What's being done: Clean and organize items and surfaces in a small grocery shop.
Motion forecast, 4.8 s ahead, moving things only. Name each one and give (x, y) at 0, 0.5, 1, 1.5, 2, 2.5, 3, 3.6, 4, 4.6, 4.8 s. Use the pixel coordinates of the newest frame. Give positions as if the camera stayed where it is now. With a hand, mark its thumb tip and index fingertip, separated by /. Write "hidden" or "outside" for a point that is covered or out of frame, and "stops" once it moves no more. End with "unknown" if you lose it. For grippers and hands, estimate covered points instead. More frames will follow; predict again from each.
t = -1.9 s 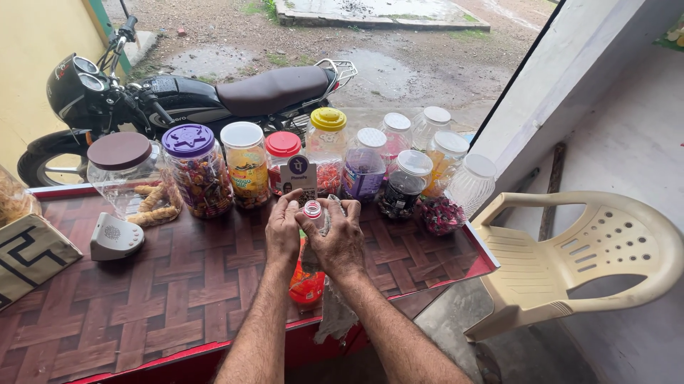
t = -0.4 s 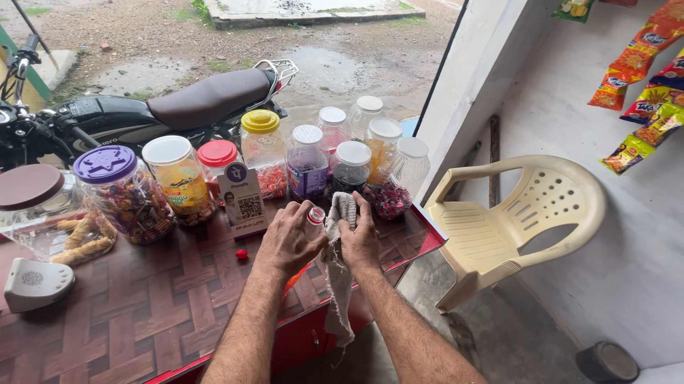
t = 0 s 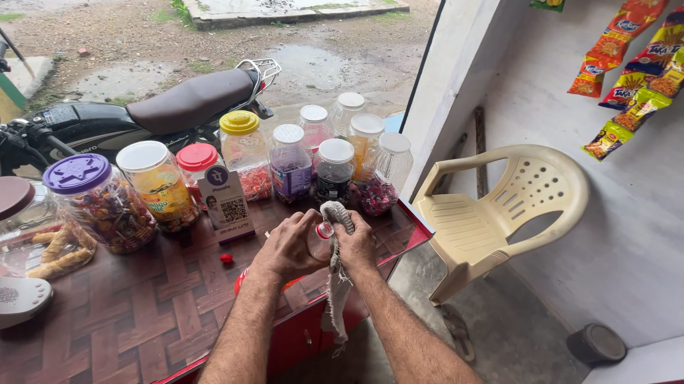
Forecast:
red-labelled Maaza plastic bottle: (280, 269) (275, 280) (260, 291) (250, 296) (248, 292) (246, 286) (245, 279) (242, 277) stops
grey-white cleaning rag: (337, 275) (347, 284) (337, 287) (332, 302) (337, 293) (341, 292) (342, 292) (344, 288) stops
left hand: (334, 258)/(321, 222) (348, 270)/(341, 234) (338, 272)/(335, 236) (336, 276)/(332, 244) (334, 279)/(336, 244) (339, 278)/(338, 242) (333, 277)/(337, 241) (329, 282)/(337, 238) (329, 283)/(334, 239) (330, 283)/(330, 240) (329, 281)/(329, 242)
right hand: (335, 223)/(337, 215) (359, 248)/(351, 224) (351, 250)/(337, 234) (346, 236)/(335, 243) stops

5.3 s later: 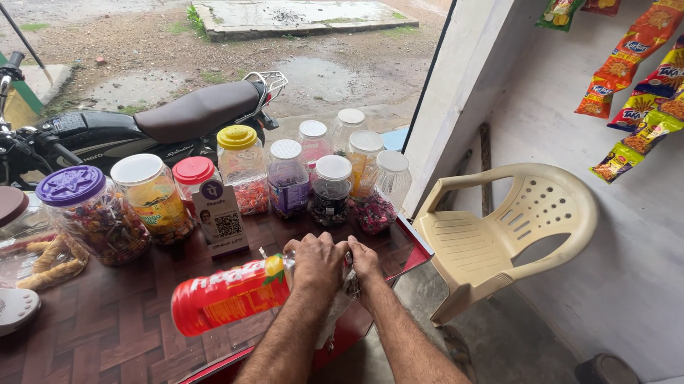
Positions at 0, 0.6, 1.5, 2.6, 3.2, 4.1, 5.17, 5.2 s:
red-labelled Maaza plastic bottle: (244, 289) (259, 300) (234, 294) (224, 283) (223, 285) (220, 282) (236, 285) (237, 286)
grey-white cleaning rag: (343, 297) (342, 292) (335, 302) (336, 307) (335, 307) (334, 309) (323, 299) (320, 298)
left hand: (336, 280)/(336, 249) (336, 273)/(329, 239) (323, 281)/(322, 246) (316, 287)/(318, 248) (313, 290)/(316, 249) (307, 290)/(312, 250) (300, 248)/(282, 218) (300, 246)/(281, 217)
right hand: (352, 236)/(341, 250) (351, 239)/(345, 232) (342, 244)/(328, 249) (339, 245)/(324, 252) (339, 245)/(323, 251) (335, 249)/(319, 254) (309, 248)/(313, 232) (307, 247)/(309, 227)

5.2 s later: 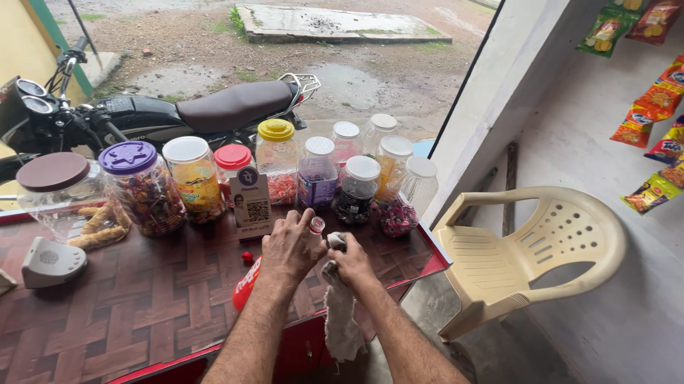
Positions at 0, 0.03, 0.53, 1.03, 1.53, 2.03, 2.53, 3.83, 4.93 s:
red-labelled Maaza plastic bottle: (261, 275) (262, 276) (280, 276) (277, 274) (269, 273) (239, 277) (243, 279) (189, 265) (189, 265)
grey-white cleaning rag: (340, 301) (337, 299) (332, 292) (333, 283) (312, 282) (296, 290) (285, 288) (280, 312) (277, 311)
left hand: (324, 247)/(310, 216) (324, 245)/(309, 215) (305, 237)/(289, 203) (294, 231)/(281, 202) (285, 246)/(275, 208) (252, 248)/(242, 209) (252, 239)/(251, 214) (274, 259)/(262, 257) (241, 258)/(251, 260)
right hand: (332, 249)/(336, 234) (330, 248)/(333, 229) (324, 227)/(335, 217) (312, 227)/(317, 225) (306, 232)/(307, 206) (278, 235)/(280, 228) (270, 229)/(272, 220) (273, 252)/(268, 250) (243, 256)/(238, 254)

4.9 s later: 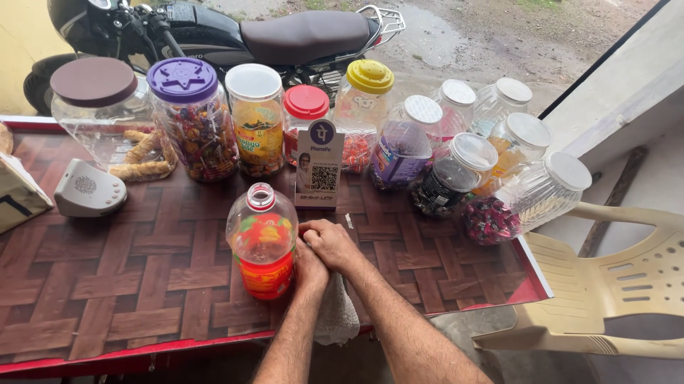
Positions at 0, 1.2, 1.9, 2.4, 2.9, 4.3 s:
grey-white cleaning rag: (336, 304) (342, 302) (347, 313) (334, 341) (287, 329) (292, 330)
small red bottle cap: hidden hidden (351, 221) (329, 209) (267, 226) (295, 229)
left hand: (301, 230)/(308, 233) (348, 235)/(328, 215) (339, 236)/(323, 213) (339, 235)/(305, 204) (304, 229)/(245, 181) (321, 231)/(278, 191)
right hand: (309, 233)/(300, 227) (331, 212)/(340, 212) (333, 218)/(336, 196) (309, 187)/(305, 150) (258, 199)/(253, 168) (277, 204)/(299, 178)

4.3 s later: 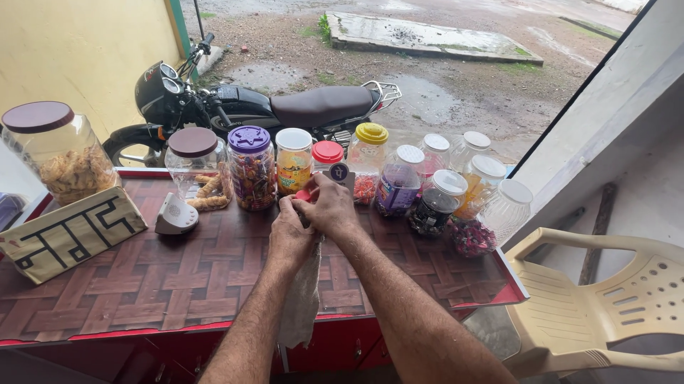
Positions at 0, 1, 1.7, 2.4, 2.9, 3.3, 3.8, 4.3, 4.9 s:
red-labelled Maaza plastic bottle: hidden hidden hidden (306, 226) (298, 204) (298, 204) (298, 204) (298, 204) hidden
grey-white cleaning rag: (302, 290) (303, 291) (309, 295) (307, 295) (307, 273) (336, 252) (378, 249) (467, 259) (543, 208)
small red bottle cap: (302, 196) (304, 196) (308, 199) (292, 162) (292, 162) (292, 162) (292, 162) (292, 162) hidden
left hand: (322, 221)/(295, 197) (315, 219)/(297, 195) (323, 223)/(298, 199) (325, 231)/(290, 203) (324, 210)/(307, 199) (341, 179)/(333, 173) (384, 180)/(385, 167) (500, 186)/(486, 187) (576, 139)/(562, 147)
right hand: (294, 202)/(308, 188) (296, 200)/(306, 182) (299, 202)/(310, 194) (304, 199)/(328, 177) (337, 174)/(343, 171) (347, 181)/(341, 173) (394, 181)/(388, 176) (491, 211)/(484, 198) (568, 163)/(555, 169)

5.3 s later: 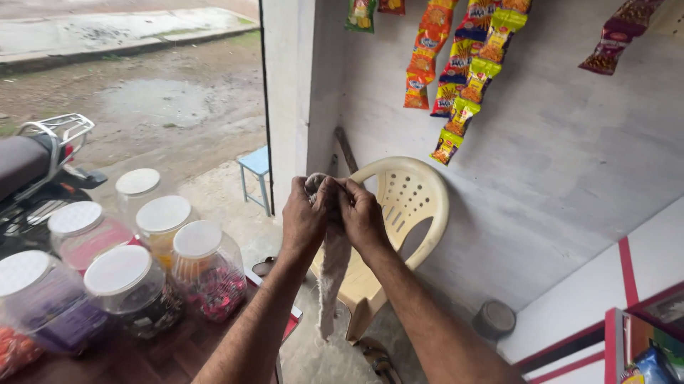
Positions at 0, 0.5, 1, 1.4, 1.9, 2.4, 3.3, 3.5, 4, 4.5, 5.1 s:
grey-white cleaning rag: (332, 253) (349, 199) (355, 181) (361, 171) (364, 141) (353, 124) (361, 89) (356, 80) (343, 65) (347, 45) (360, 29)
left hand: (327, 181)/(317, 187) (342, 141)/(338, 126) (341, 124)/(332, 125) (361, 108)/(356, 102) (356, 87)/(355, 82) (352, 61)/(348, 61) (359, 25)/(355, 21) (345, 19)/(347, 15) (336, 7)/(335, 1) outside outside
right hand: (338, 187)/(330, 183) (362, 157)/(355, 145) (353, 135)/(356, 135) (364, 118)/(366, 122) (368, 94)/(374, 72) (360, 66)/(364, 52) (366, 32)/(363, 12) (354, 23)/(352, 5) (340, 10)/(344, 3) outside outside

